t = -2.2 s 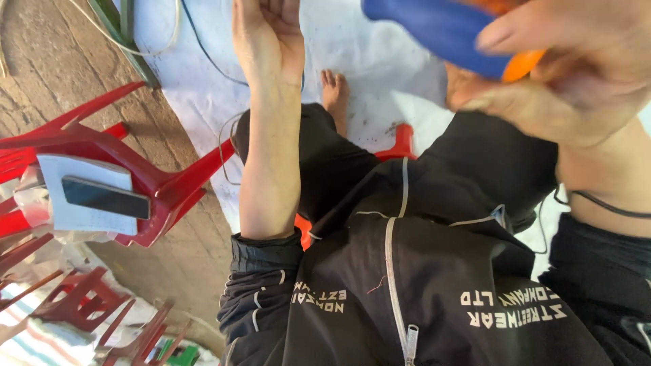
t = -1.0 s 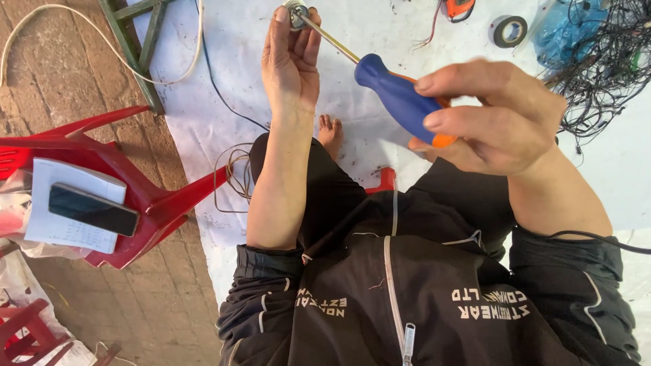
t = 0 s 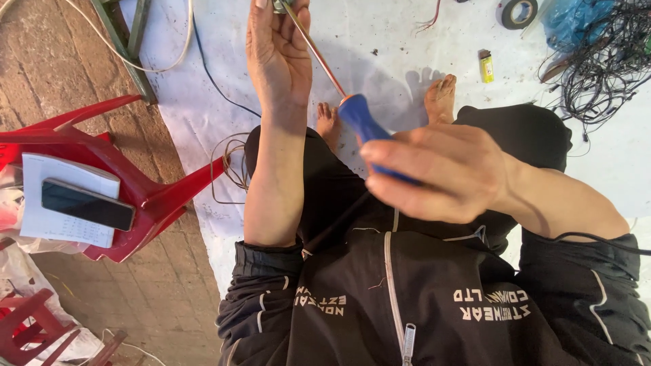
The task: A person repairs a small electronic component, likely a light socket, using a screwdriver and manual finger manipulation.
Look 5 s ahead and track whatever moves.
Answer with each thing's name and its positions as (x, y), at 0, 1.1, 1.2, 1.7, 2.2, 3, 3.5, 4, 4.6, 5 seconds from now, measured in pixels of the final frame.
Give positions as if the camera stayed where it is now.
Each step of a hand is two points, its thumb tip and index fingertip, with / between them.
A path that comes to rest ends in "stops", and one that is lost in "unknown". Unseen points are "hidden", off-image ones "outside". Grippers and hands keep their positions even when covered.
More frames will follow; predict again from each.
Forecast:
blue and orange screwdriver: (355, 112) (581, 60) (585, 56) (604, 45) (608, 45) (613, 41) (623, 38) (623, 40) (635, 40) (629, 41)
small round white light socket: (283, 5) (431, 50) (431, 47) (445, 44) (448, 37) (446, 39) (449, 40) (444, 40) (442, 31) (439, 24)
left hand: (259, 9)/outside (452, 62)/(415, 47) (453, 59)/(416, 43) (464, 62)/(432, 37) (466, 60)/(437, 34) (469, 54)/(434, 47) (470, 55)/(436, 56) (474, 52)/(418, 30) (473, 48)/(423, 24) (469, 42)/(421, 14)
right hand: (382, 168)/(374, 174) (570, 83)/(610, 55) (574, 80)/(615, 52) (595, 57)/(641, 37) (598, 53)/(647, 38) (606, 58)/(650, 34) (617, 54)/outside (617, 54)/outside (628, 58)/outside (623, 55)/outside

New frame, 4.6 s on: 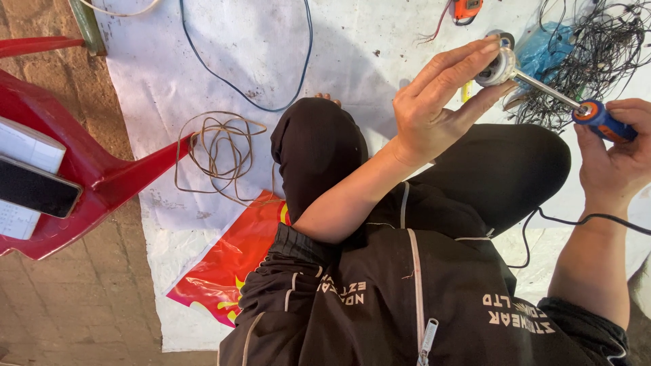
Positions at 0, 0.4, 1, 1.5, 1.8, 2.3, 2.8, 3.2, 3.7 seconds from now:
blue and orange screwdriver: (588, 113) (586, 113) (581, 114) (581, 111) (579, 115) (576, 118) (572, 122) (569, 128) (579, 120)
small round white light socket: (496, 65) (493, 57) (488, 51) (497, 66) stops
left hand: (510, 88)/(492, 53) (507, 82)/(490, 44) (500, 73)/(477, 53) (508, 87)/(485, 77) (508, 86)/(487, 71) (504, 87)/(483, 77) (504, 85)/(481, 69) stops
right hand: (577, 126)/(614, 117) (576, 123)/(611, 117) (572, 133)/(606, 120) (567, 128)/(609, 113) (567, 131)/(607, 118) (565, 139)/(605, 121) (566, 147)/(599, 123) (567, 157)/(586, 125) (578, 148)/(606, 120)

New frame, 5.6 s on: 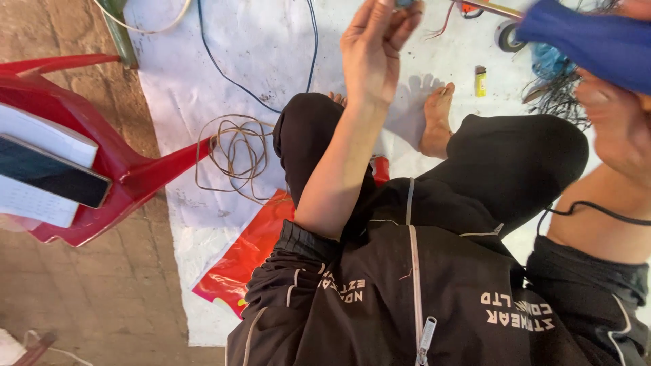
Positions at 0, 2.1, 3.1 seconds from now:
small round white light socket: (405, 4) (385, 10) (374, 12)
left hand: (382, 4)/outside (371, 10)/outside (357, 10)/outside

